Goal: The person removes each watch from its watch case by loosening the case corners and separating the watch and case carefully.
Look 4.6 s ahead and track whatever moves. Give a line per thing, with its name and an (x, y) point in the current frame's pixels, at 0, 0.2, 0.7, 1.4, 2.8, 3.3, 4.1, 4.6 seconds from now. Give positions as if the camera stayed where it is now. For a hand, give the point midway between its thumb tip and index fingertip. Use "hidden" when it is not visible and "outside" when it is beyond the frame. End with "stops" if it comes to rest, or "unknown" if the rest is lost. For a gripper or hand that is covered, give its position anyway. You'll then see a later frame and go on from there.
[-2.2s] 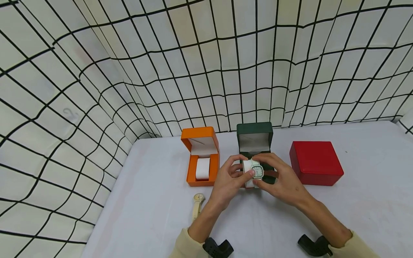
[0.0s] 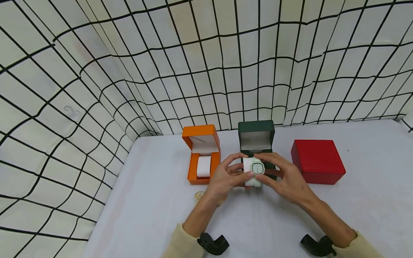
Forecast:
mint green watch: (257, 170) (258, 170) (259, 170) (259, 168) (259, 168) (260, 170) (258, 178) (257, 183)
left hand: (241, 164) (242, 165) (242, 164) (241, 163) (240, 160) (235, 158) stops
right hand: (247, 166) (248, 165) (248, 165) (250, 164) (252, 165) (254, 165) (251, 173) (249, 177)

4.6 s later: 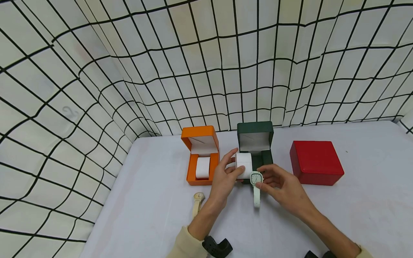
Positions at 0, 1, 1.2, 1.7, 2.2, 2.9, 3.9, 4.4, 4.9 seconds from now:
mint green watch: (256, 183) (256, 194) (256, 196) (256, 201) stops
white watch cushion: (244, 166) (243, 165) (243, 165) (243, 165) (243, 165) (244, 166) (249, 163) (252, 163) (253, 161)
left hand: (232, 157) (231, 156) (231, 156) (231, 157) (231, 157) (231, 157) (235, 157) (240, 157) (240, 159)
right hand: (248, 178) (247, 187) (246, 189) (247, 194) (247, 196) (248, 197) (252, 173) (251, 169) (252, 167)

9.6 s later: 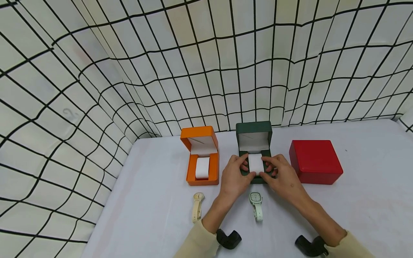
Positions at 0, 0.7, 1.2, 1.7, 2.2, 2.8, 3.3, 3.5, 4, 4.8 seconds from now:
left hand: (243, 164) (243, 162) (247, 160) (259, 163) (266, 166) (271, 170) (278, 171) (282, 172) (287, 174) (288, 172)
right hand: (253, 166) (256, 166) (264, 162) (273, 157) (286, 155) (299, 156) (307, 156) (309, 157) (313, 156) (310, 158)

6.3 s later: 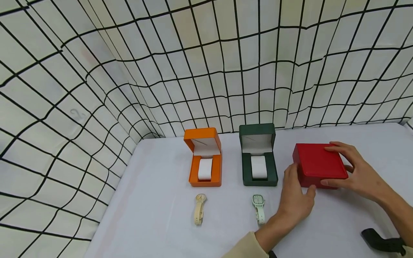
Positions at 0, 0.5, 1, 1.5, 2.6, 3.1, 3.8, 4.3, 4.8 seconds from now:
right hand: (314, 164) (315, 164) (316, 164) (316, 162) (317, 154) (317, 151) (316, 147) (317, 145) (317, 142)

